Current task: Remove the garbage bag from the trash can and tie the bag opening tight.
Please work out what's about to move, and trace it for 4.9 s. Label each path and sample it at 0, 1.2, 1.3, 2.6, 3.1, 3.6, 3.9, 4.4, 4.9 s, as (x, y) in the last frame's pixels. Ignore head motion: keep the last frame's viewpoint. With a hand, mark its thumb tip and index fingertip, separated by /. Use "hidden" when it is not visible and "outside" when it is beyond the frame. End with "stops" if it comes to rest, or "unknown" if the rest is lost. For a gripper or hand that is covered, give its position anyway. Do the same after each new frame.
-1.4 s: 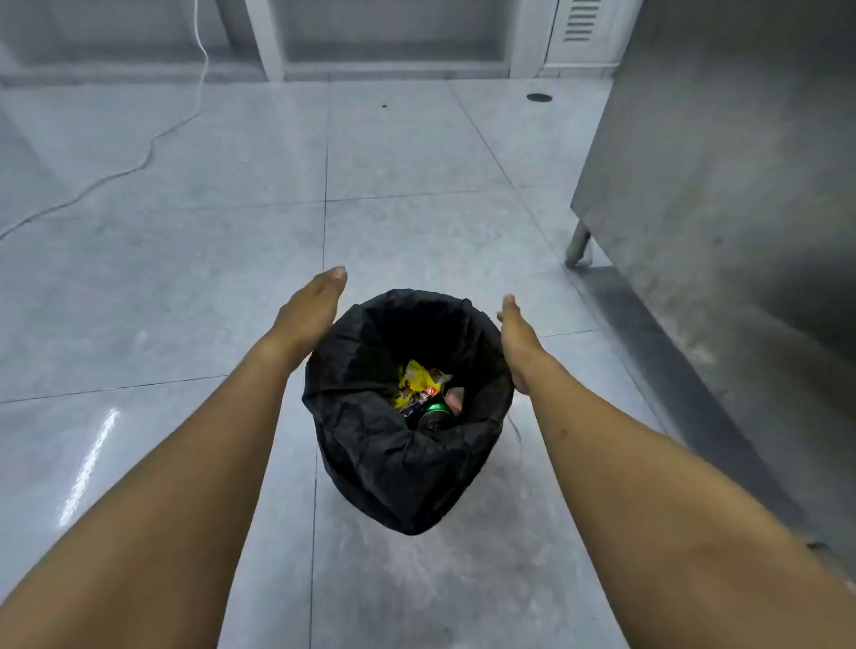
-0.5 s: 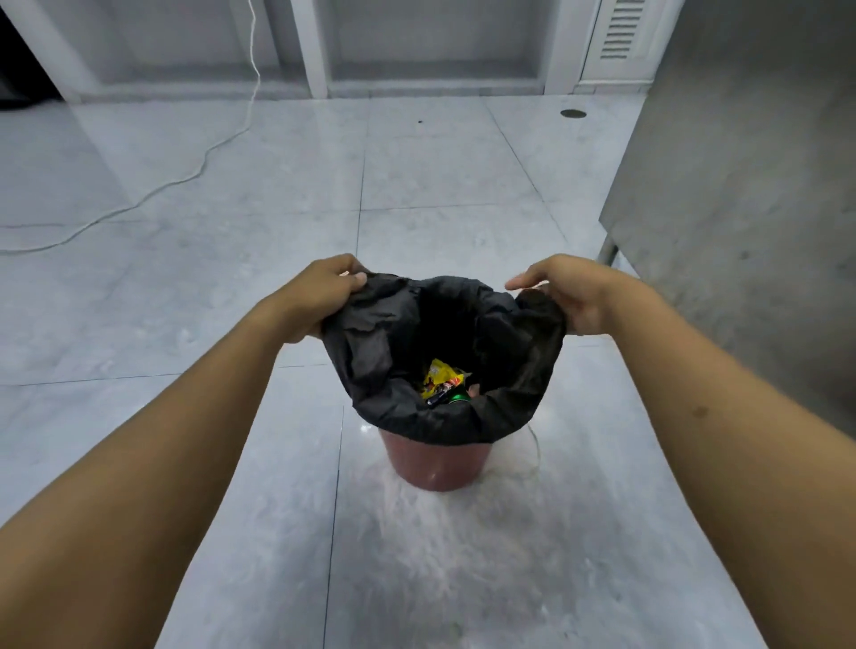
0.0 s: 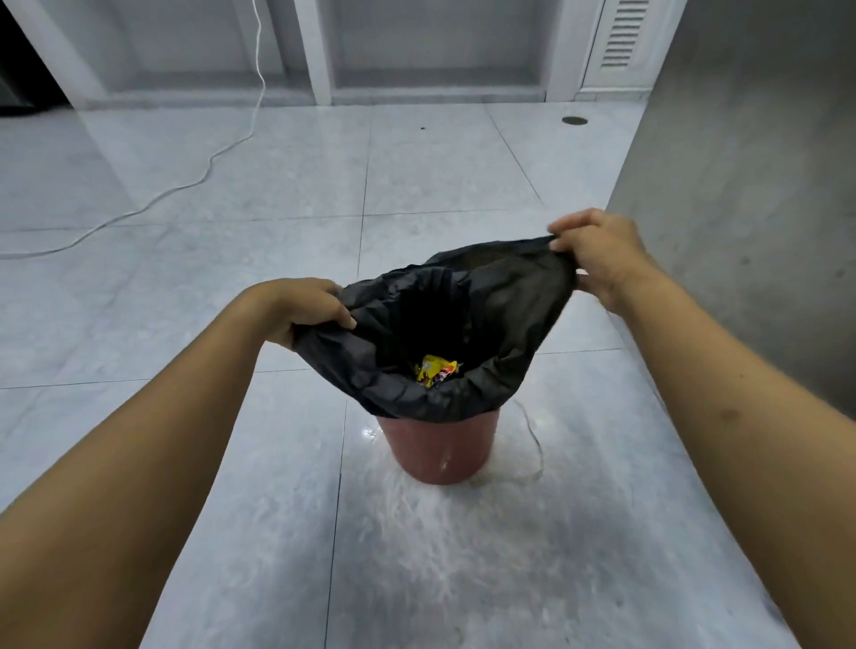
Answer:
black garbage bag: (439, 335) (471, 350) (467, 360) (445, 339) (438, 335) (460, 332) (502, 296) (441, 343) (449, 347)
left hand: (354, 328)/(360, 315) (312, 319)/(343, 329) (311, 322)/(343, 330) (314, 244)/(325, 255) (313, 248)/(323, 262) (302, 248)/(305, 254) (318, 210)/(311, 220) (347, 283)/(333, 250) (342, 230)/(356, 227)
right hand: (556, 249)/(546, 230) (354, 440)/(387, 456) (355, 412)/(380, 417) (519, 203)/(526, 212) (590, 409)/(571, 413) (631, 238)/(681, 226) (320, 382)/(305, 263) (364, 264)/(359, 250) (377, 235)/(369, 237)

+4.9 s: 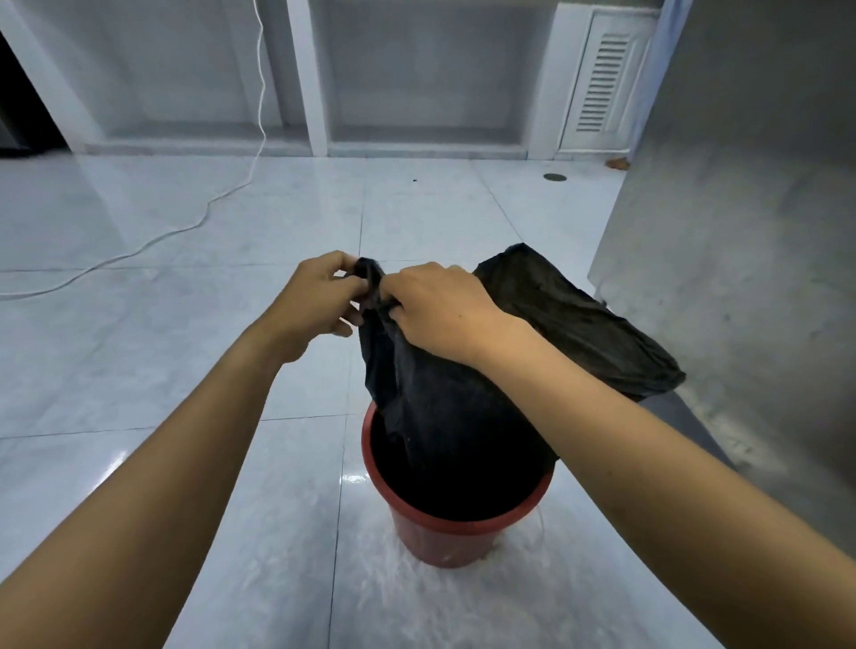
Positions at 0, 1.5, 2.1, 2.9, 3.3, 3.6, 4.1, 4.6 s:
left hand: (360, 289)/(373, 286) (410, 314)/(417, 315) (436, 337)/(440, 329) (442, 354)/(439, 342) (432, 335)/(426, 339) (450, 347)/(444, 346) (462, 346)/(468, 335) (453, 351)/(460, 350)
right hand: (394, 295)/(386, 296) (427, 331)/(440, 324) (442, 329)/(447, 321) (450, 341)/(444, 347) (478, 349)/(483, 350) (460, 310)/(448, 311) (471, 319)/(464, 304) (562, 397)/(553, 399)

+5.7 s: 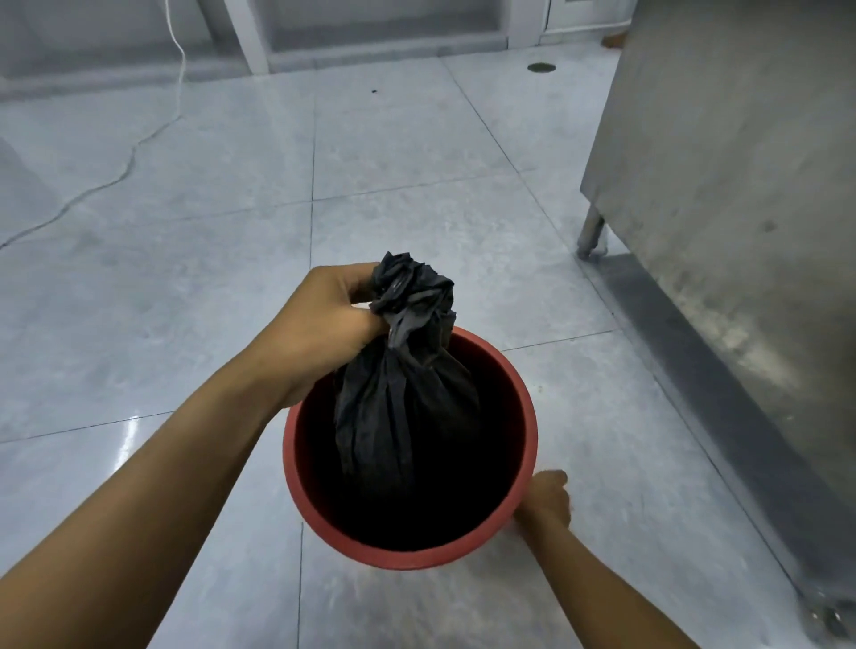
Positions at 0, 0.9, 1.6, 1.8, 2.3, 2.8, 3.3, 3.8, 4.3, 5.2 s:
black garbage bag: (405, 395) (393, 398) (369, 393) (374, 388) (372, 401) (377, 402) (388, 446) (402, 465) (392, 461) (387, 400)
white plastic tie string: hidden (404, 242) (403, 296) (335, 324) (393, 287) (386, 356) (331, 394) (335, 420) (380, 388) (365, 350)
left hand: (404, 329)/(430, 308) (388, 322)/(419, 311) (369, 302)/(377, 280) (374, 310)/(369, 297) (357, 315)/(378, 321) (347, 316)/(370, 321) (363, 329)/(390, 341) (368, 325)/(386, 345) (375, 329)/(393, 351) (372, 333)/(383, 334)
right hand: (522, 494)/(536, 490) (427, 264)/(410, 275) (426, 281)/(412, 302) (429, 292)/(398, 303) (458, 257)/(434, 276) (439, 375)/(421, 397) (377, 373)/(365, 384) (353, 324)/(324, 368) (371, 372)/(343, 378) (443, 334)/(429, 344)

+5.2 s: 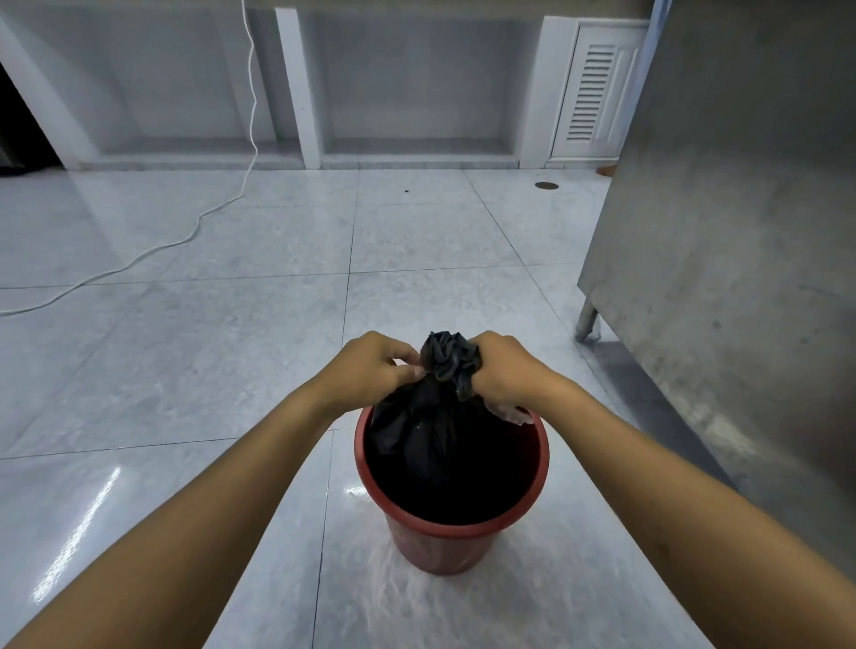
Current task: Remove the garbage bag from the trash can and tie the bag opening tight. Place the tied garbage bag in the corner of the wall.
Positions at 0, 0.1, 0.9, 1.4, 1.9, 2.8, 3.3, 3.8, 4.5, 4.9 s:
black garbage bag: (431, 422) (432, 423) (432, 422) (426, 432) (441, 396) outside hidden hidden hidden hidden
white plastic tie string: (431, 375) (434, 368) (434, 373) (425, 365) (435, 328) outside hidden hidden hidden hidden
left hand: (425, 370)/(432, 372) (420, 366)/(434, 370) (425, 367)/(429, 376) (416, 359)/(421, 353) (430, 315)/(433, 331) outside unknown
right hand: (475, 377)/(466, 382) (488, 367)/(478, 372) (430, 364)/(419, 361) (424, 402)/(416, 389) (448, 338)/(455, 349) outside unknown

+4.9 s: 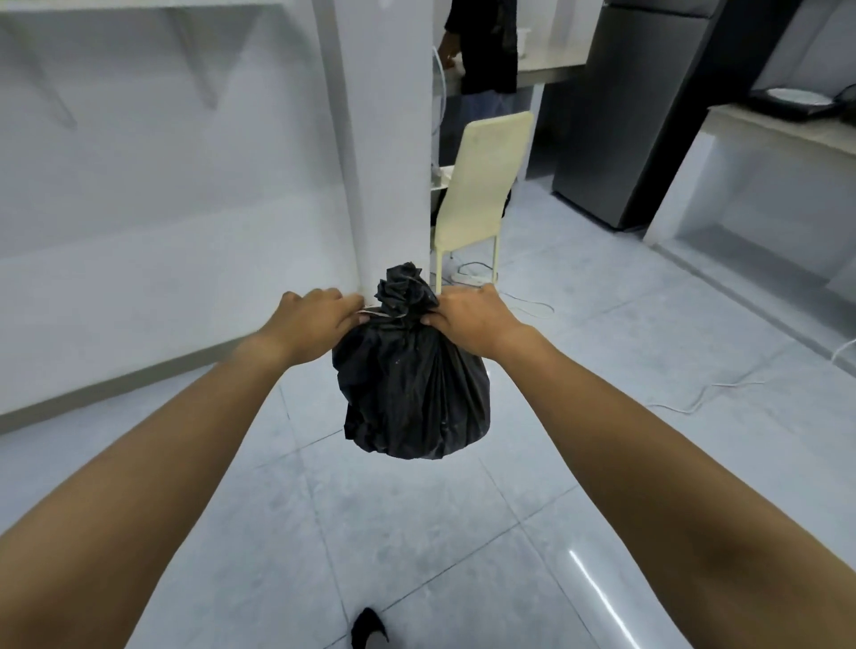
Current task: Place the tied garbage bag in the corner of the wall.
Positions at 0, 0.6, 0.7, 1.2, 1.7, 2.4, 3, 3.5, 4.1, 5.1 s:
black garbage bag: (412, 381) (346, 311) (341, 303) (316, 268) (327, 296) (347, 309) (354, 315) (353, 308) stops
white plastic tie string: (383, 314) (311, 242) (304, 231) (289, 212) (308, 249) (335, 275) stops
left hand: (365, 310)/(352, 315) (298, 240)/(289, 251) (294, 229)/(283, 239) (279, 211)/(271, 219) (299, 246)/(295, 254) (326, 273)/(325, 270) (339, 286)/(334, 272) (334, 285)/(333, 276) (328, 254)/(325, 248) (342, 235)/(334, 231)
right hand: (423, 311)/(431, 314) (344, 238)/(356, 250) (337, 229)/(348, 240) (311, 207)/(321, 212) (324, 245)/(328, 252) (343, 278)/(346, 284) (343, 284)/(350, 290) (352, 285)/(355, 288) (348, 250)/(355, 251) (368, 227)/(374, 218)

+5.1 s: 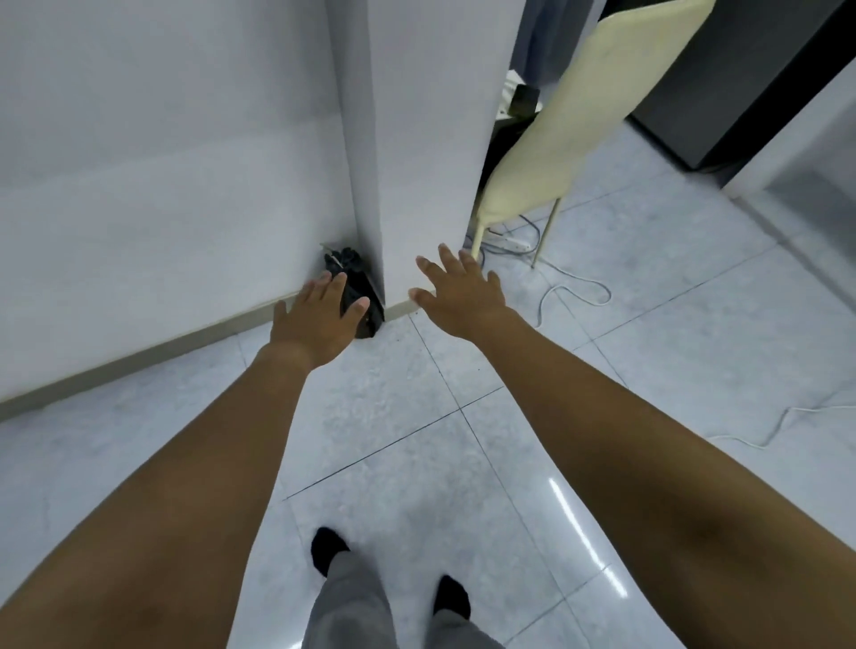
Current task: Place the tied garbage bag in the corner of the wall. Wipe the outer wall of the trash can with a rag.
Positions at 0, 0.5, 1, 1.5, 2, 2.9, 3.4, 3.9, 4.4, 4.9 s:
left hand: (361, 299)/(340, 273) (458, 380)/(433, 324) (635, 614)/(608, 484) outside outside unknown
right hand: (415, 287)/(422, 254) (514, 374)/(520, 321) (681, 616)/(680, 521) outside outside unknown

